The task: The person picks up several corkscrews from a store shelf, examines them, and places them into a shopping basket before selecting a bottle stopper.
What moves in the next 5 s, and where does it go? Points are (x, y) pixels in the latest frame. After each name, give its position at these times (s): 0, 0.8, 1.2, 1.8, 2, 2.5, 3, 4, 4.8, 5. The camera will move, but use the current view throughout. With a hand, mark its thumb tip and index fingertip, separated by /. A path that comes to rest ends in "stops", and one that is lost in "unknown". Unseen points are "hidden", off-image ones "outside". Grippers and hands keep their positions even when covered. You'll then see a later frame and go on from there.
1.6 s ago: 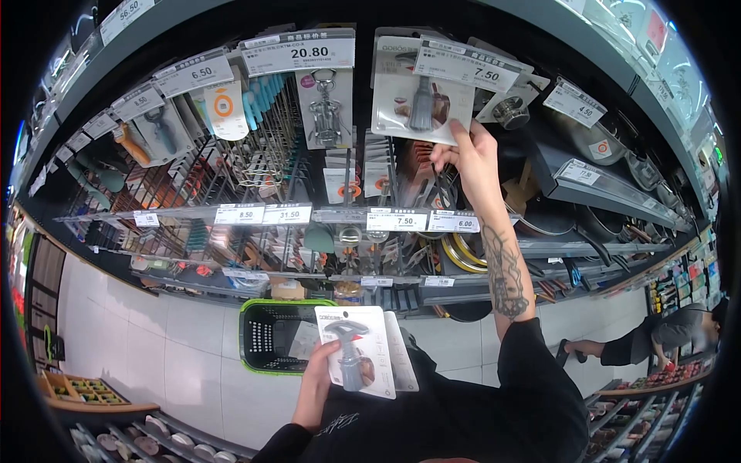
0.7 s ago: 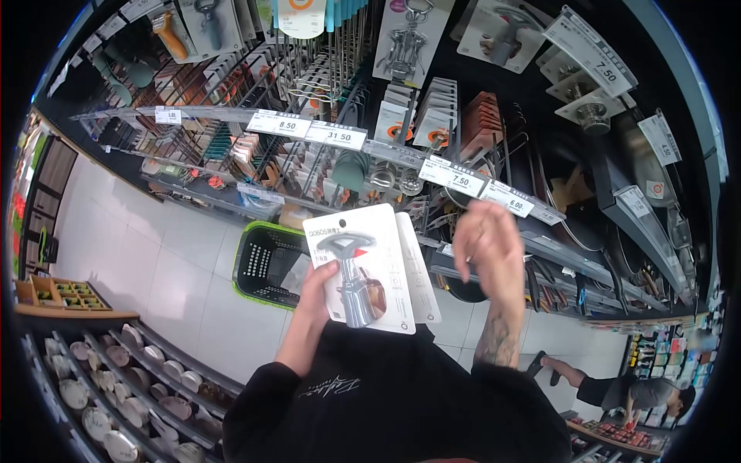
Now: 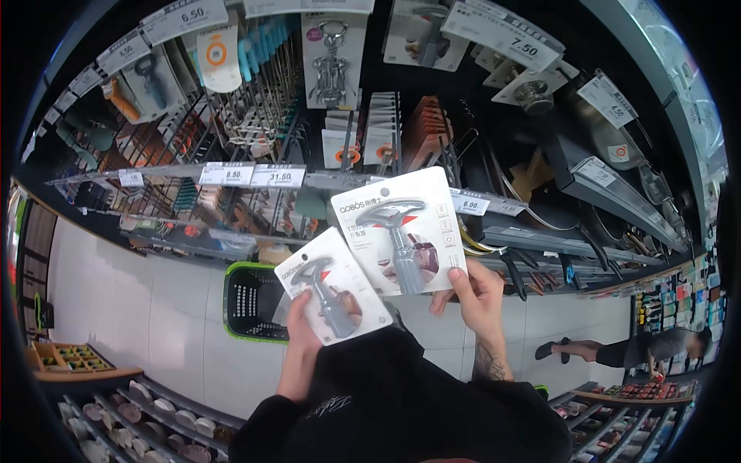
grey corkscrew in white blister pack: (399, 235) (465, 88) (447, 67) (427, 39) (427, 39) (427, 39) (427, 39) hidden hidden hidden
grey corkscrew in white blister pack: (332, 289) (331, 303) (335, 303) (334, 305) (331, 293) (364, 247) (458, 113) (448, 81) (434, 47) (434, 47)
left hand: (303, 292)/(324, 275) (302, 305)/(326, 287) (306, 303)/(328, 289) (306, 305)/(324, 291) (305, 295)/(311, 273) (304, 265)/(327, 234) (316, 283)/(353, 262) (334, 291)/(370, 278) (336, 329)/(354, 317) (321, 357)/(329, 352)
right hand: (454, 271)/(440, 270) (507, 152)/(485, 148) (488, 114)/(466, 113) (461, 94)/(456, 86) (445, 156)/(448, 130) (420, 281)/(407, 273) (493, 178)/(474, 162) (488, 126)/(464, 120) (473, 205)/(452, 193) (409, 324)/(397, 326)

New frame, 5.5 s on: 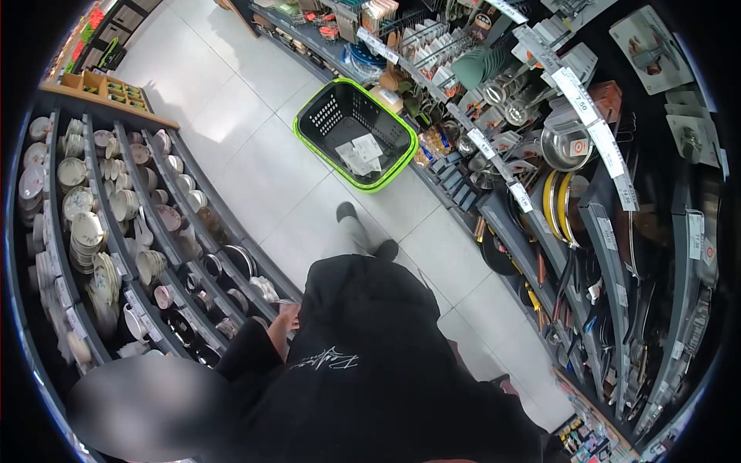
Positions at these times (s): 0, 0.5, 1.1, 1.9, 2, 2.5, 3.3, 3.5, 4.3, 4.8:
grey corkscrew in white blister pack: hidden hidden hidden hidden hidden hidden hidden hidden (363, 152) (348, 131)
left hand: (301, 298)/(303, 300) (307, 205)/(311, 209) (325, 206)/(325, 208) (326, 194)/(327, 191) (326, 195)/(328, 192) (326, 194)/(328, 192) (324, 190)/(327, 188) (325, 188)/(327, 186) (324, 189)/(326, 187) (328, 190)/(330, 193)
right hand: (445, 346)/(447, 346) (400, 202)/(397, 205) (349, 185)/(352, 189) (361, 175)/(363, 168) (359, 170)/(361, 165) (360, 149)/(364, 142) (353, 166)/(360, 159) (351, 161)/(360, 158) (364, 148)/(369, 151) (358, 132)/(360, 128)

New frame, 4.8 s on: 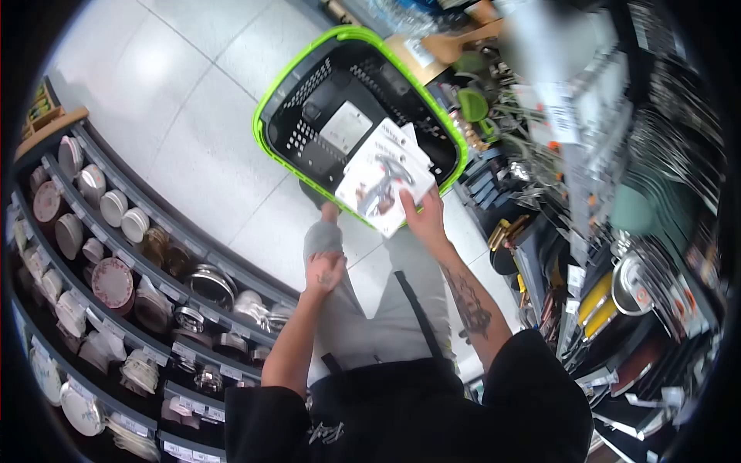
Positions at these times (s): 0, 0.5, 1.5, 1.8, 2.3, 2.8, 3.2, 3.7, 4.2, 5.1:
grey corkscrew in white blister pack: (383, 185) outside outside outside outside (601, 462) outside outside hidden hidden
grey corkscrew in white blister pack: (399, 148) (486, 423) (504, 457) outside (630, 459) hidden hidden hidden hidden hidden
grey corkscrew in white blister pack: hidden hidden (507, 445) (518, 454) (628, 445) hidden hidden hidden hidden hidden
grey corkscrew in white blister pack: hidden hidden (521, 431) (533, 437) (622, 438) hidden (665, 426) (648, 448) (651, 446) (660, 432)
left hand: (340, 260)/(341, 254) (420, 446)/(440, 365) outside/(477, 446) outside/(491, 445) outside/(644, 441) unknown
right hand: (405, 194)/(406, 181) (494, 462)/(506, 451) (522, 453)/(529, 441) outside/(523, 446) outside/(571, 447) (587, 447)/(599, 433) (603, 446)/(613, 436) (624, 441)/(630, 434) (644, 443)/(650, 436) (643, 439)/(648, 433)

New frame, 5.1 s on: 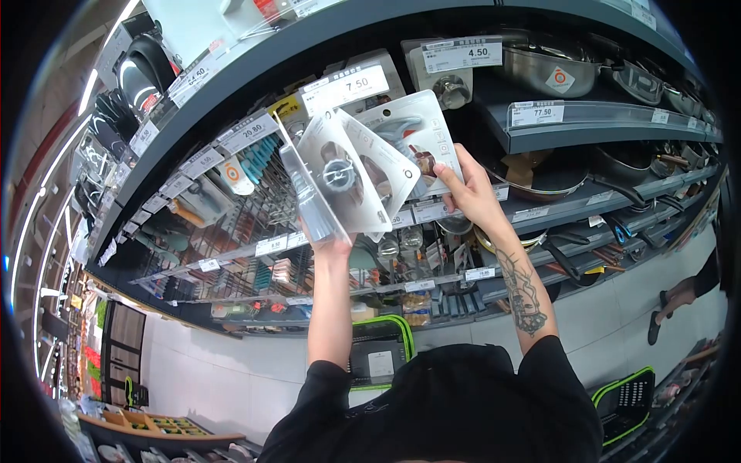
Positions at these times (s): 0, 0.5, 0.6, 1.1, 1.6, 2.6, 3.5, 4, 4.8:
grey corkscrew in white blister pack: (411, 146) (412, 149) (410, 149) (378, 127) (363, 106) stops
grey corkscrew in white blister pack: (308, 185) (315, 176) (305, 186) (277, 184) (306, 228) (400, 242) (478, 197) (476, 196) (419, 168)
grey corkscrew in white blister pack: (343, 174) (351, 166) (341, 173) (315, 166) (339, 217) (425, 201) (354, 182) (334, 173) (325, 184)
grey corkscrew in white blister pack: (386, 174) (392, 168) (382, 172) (359, 161) (378, 212) (452, 209) (362, 223) (359, 195) (376, 187)
left hand: (298, 196)/(318, 167) (299, 193)/(319, 167) (294, 191)/(315, 160) (283, 183)/(302, 155) (305, 219)/(328, 194) (387, 262)/(375, 236) (333, 213)/(312, 196) (307, 209)/(289, 181) (288, 207)/(288, 166)
right hand: (439, 168)/(434, 163) (435, 172)/(431, 167) (437, 170)/(432, 166) (407, 151)/(401, 144) (395, 121)/(395, 114) (447, 268)/(455, 248) (522, 235)/(516, 227) (514, 223)/(507, 224) (463, 185)/(458, 186)

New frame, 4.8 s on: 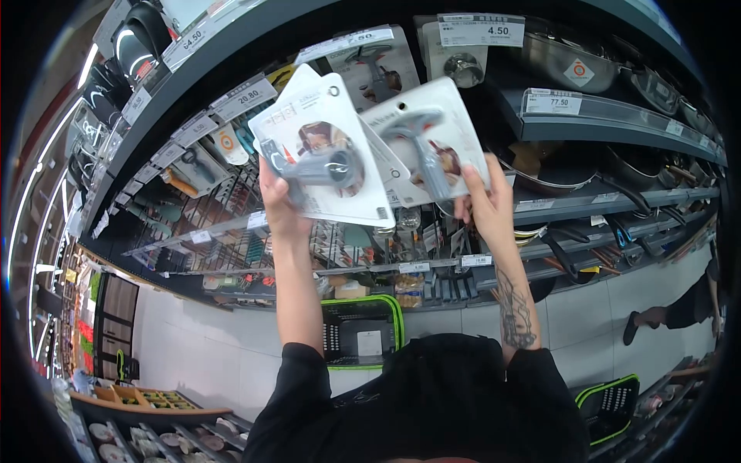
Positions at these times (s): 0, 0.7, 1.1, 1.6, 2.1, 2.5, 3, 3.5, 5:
grey corkscrew in white blister pack: (426, 145) (378, 96) (371, 83) (371, 83) (371, 83) (371, 83) (371, 83) (371, 83) hidden
grey corkscrew in white blister pack: (323, 156) (311, 168) (359, 197) (379, 185) (406, 236) (405, 239) (477, 175) (421, 127) (390, 78)
grey corkscrew in white blister pack: (377, 162) (366, 172) (414, 206) (356, 148) (390, 193) (371, 190) (336, 144) (315, 128) (349, 140)
left hand: (281, 179)/(284, 135) (276, 192)/(290, 147) (320, 214)/(321, 171) (346, 200)/(332, 171) (375, 228)/(362, 186) (339, 202)/(353, 188) (274, 147)/(284, 125) (247, 131)/(263, 111) (285, 132)/(298, 114)
right hand: (471, 168)/(464, 168) (414, 108)/(411, 111) (416, 126)/(429, 109) (427, 222)/(428, 217) (455, 208)/(449, 208) (467, 212)/(458, 213) (531, 193)/(518, 187) (474, 151)/(464, 143) (414, 165)/(406, 156)

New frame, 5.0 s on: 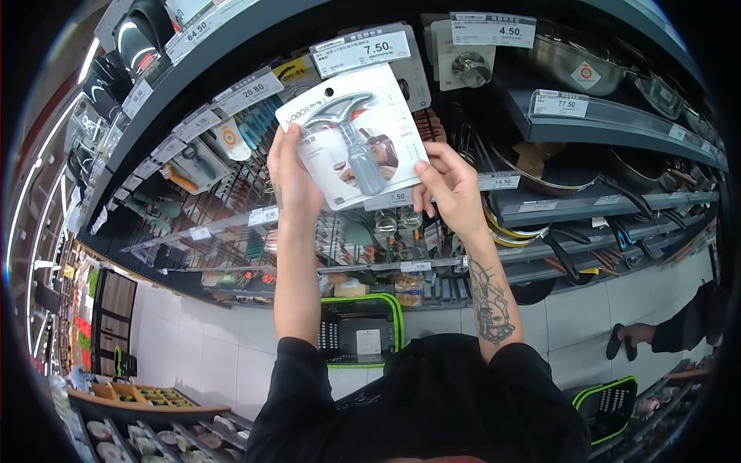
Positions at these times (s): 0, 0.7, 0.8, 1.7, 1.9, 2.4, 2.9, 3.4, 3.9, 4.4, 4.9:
grey corkscrew in white blister pack: (355, 137) (378, 106) (379, 102) (377, 85) (375, 81) (380, 80) (379, 89) (379, 89) (379, 89) (379, 89) hidden
left hand: (291, 127)/(304, 110) (323, 87)/(332, 75) (326, 83)/(335, 73) (360, 93)/(329, 73) (385, 88)/(357, 65) (388, 80)/(363, 58) (372, 150)/(357, 123) (403, 445)/(399, 444) (425, 445)/(426, 446) (389, 394)/(383, 394) (394, 395)/(387, 389)
right hand: (423, 163)/(413, 154) (438, 133)/(425, 130) (437, 132)/(426, 128) (427, 108)/(425, 116) (421, 110)/(426, 114) (430, 151)/(437, 131) (410, 331)/(409, 327) (504, 371)/(507, 371) (478, 371)/(481, 370) (393, 327)/(395, 332) (367, 349)/(372, 351)

